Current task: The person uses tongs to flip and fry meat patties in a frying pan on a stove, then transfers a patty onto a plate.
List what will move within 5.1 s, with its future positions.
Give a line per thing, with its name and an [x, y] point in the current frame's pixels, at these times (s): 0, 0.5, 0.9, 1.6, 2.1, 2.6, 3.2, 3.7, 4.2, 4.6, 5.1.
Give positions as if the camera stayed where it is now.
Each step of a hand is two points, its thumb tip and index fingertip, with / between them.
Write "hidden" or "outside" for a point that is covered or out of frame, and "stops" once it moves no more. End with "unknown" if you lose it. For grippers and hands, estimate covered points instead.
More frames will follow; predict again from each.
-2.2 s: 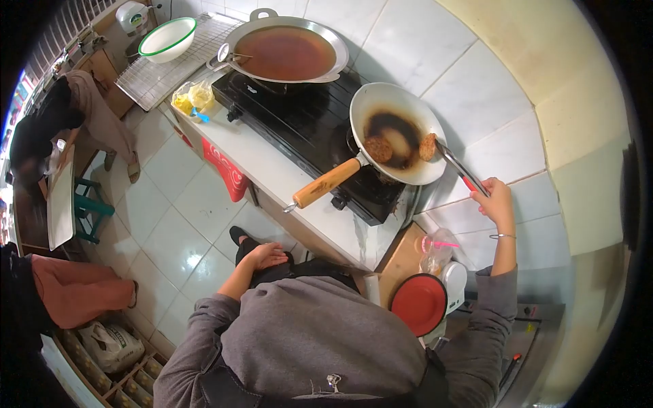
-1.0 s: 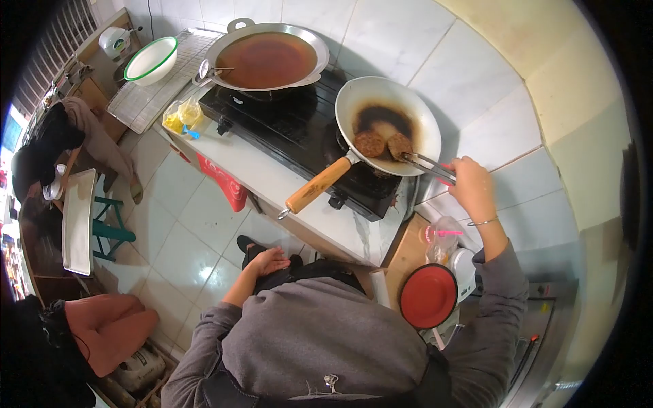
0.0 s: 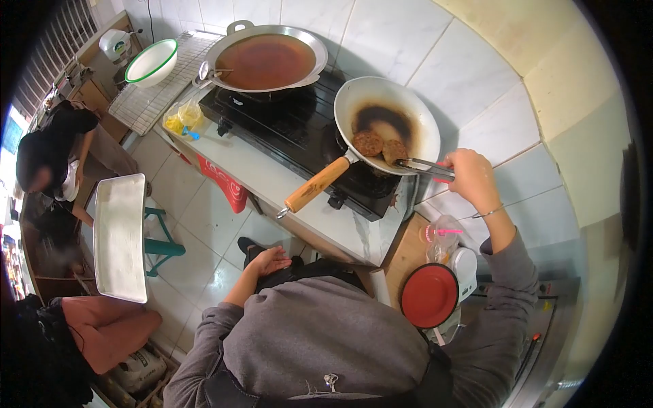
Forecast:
metal tongs with red grips: [428, 169] [430, 169] [440, 158] [437, 165] [435, 158] [421, 165] [412, 162] [421, 146] [406, 145] [434, 143] [427, 162]
round brown meat patty: [394, 152] [394, 152] [395, 155] [383, 153] [376, 145] [364, 133] [363, 126] [378, 119] [354, 120] [365, 132] [365, 132]
round brown meat patty: [367, 143] [367, 143] [367, 143] [359, 134] [354, 125] [357, 110] [358, 101] stops
right hand: [456, 182]/[452, 167] [457, 185]/[456, 166] [465, 171]/[471, 162] [462, 171]/[465, 180] [457, 157]/[460, 171] [447, 168]/[442, 183] [436, 164]/[432, 178] [442, 164]/[448, 167] [430, 170]/[439, 158] [457, 167]/[466, 152] [452, 179]/[454, 161]

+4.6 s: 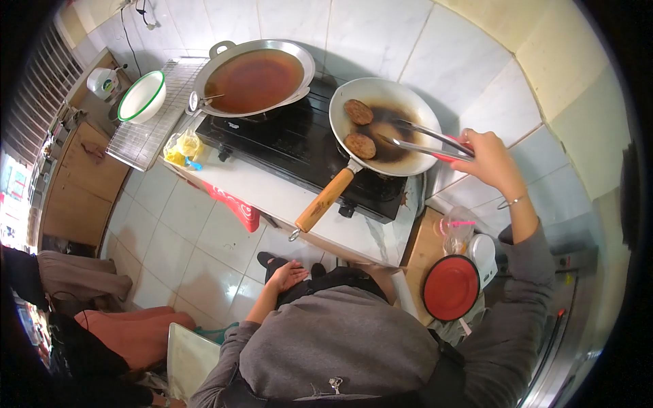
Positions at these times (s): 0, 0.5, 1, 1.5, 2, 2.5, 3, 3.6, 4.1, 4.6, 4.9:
metal tongs with red grips: [435, 143] [430, 162] [387, 141] [389, 132] [385, 125] [417, 133] [416, 146] [410, 163] [417, 167] [419, 162] [411, 160]
round brown meat patty: [360, 145] [360, 145] [370, 150] [397, 157] stops
round brown meat patty: [358, 112] [358, 112] [358, 112] [358, 112] [364, 113] [373, 128] [367, 135] [365, 149] stops
right hand: [460, 165]/[468, 148] [458, 176]/[458, 158] [415, 143]/[409, 137] [415, 154]/[418, 132] [408, 138]/[411, 135] [450, 144]/[454, 139] [447, 162]/[446, 141] [441, 180]/[434, 158] [450, 180]/[441, 163] [453, 174]/[445, 155] [442, 175]/[434, 157]

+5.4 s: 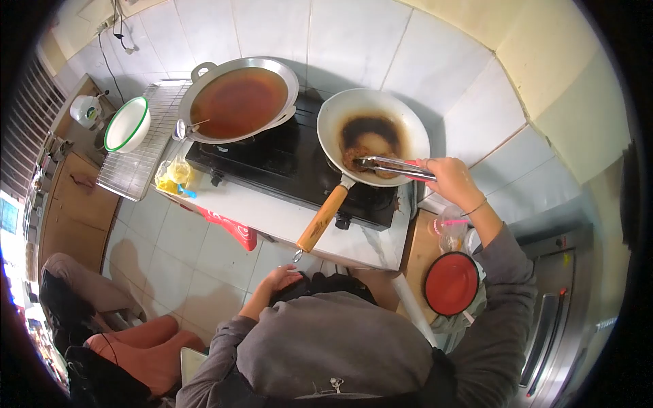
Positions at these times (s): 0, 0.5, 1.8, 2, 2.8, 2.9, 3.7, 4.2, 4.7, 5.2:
metal tongs with red grips: [400, 168] [405, 162] [400, 185] [401, 184] [397, 169] [399, 171] [395, 174] [399, 167] [434, 165] [436, 168]
left hand: [292, 265]/[295, 269] [290, 266]/[293, 270] [306, 268]/[307, 270] stops
right hand: [430, 179]/[422, 165] [442, 180]/[434, 163] [433, 200]/[418, 218] [429, 196]/[419, 215] [421, 169]/[429, 192] [419, 168]/[427, 191] [413, 173]/[428, 195] [417, 163]/[428, 187] [451, 157]/[458, 184] [455, 162]/[463, 188]

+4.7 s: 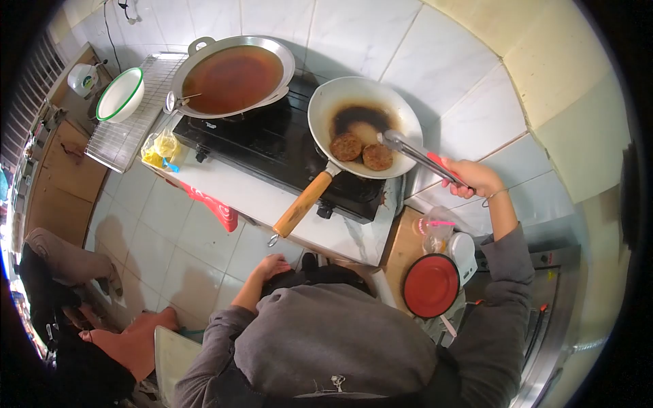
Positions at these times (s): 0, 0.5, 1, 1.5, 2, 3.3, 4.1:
metal tongs with red grips: [425, 161] [428, 165] [431, 167] [419, 172] [419, 172] [401, 169] [431, 151]
round brown meat patty: [377, 157] [377, 157] [377, 157] [377, 157] [377, 157] [376, 155] [388, 142]
right hand: [445, 156]/[448, 184] [448, 161]/[453, 189] [449, 161]/[456, 188] [436, 169]/[447, 192] [436, 171]/[448, 192] [425, 186]/[434, 183] [462, 161]/[477, 177]

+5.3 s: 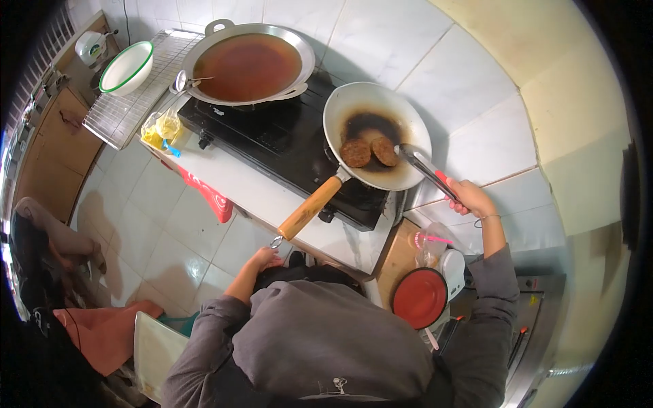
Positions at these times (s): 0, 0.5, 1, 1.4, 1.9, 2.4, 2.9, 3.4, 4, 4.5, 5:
metal tongs with red grips: [430, 174] [431, 179] [436, 175] [429, 182] [433, 185] [397, 181] [399, 172] [401, 174] [400, 178] [404, 183] [405, 168]
right hand: [450, 178]/[451, 200] [452, 182]/[451, 206] [462, 178]/[462, 203] [449, 186]/[455, 207] [451, 187]/[455, 210] [417, 188]/[425, 208] [420, 181]/[426, 201] [420, 182]/[427, 204] [418, 187]/[426, 207] [422, 187]/[427, 208] [436, 190]/[437, 205]

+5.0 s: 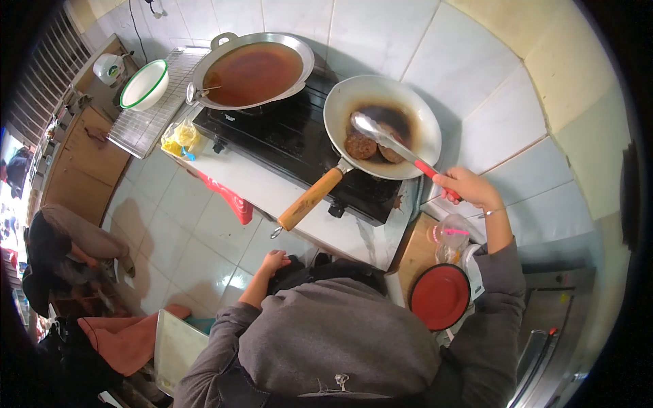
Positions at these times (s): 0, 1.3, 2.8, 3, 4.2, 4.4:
metal tongs with red grips: [404, 153] [424, 151] [407, 161] [417, 154] [409, 159] [403, 168]
right hand: [438, 172]/[443, 190] [449, 184]/[465, 148] [432, 170]/[446, 183] [441, 165]/[457, 181] [430, 155]/[434, 185] [421, 167]/[430, 195]

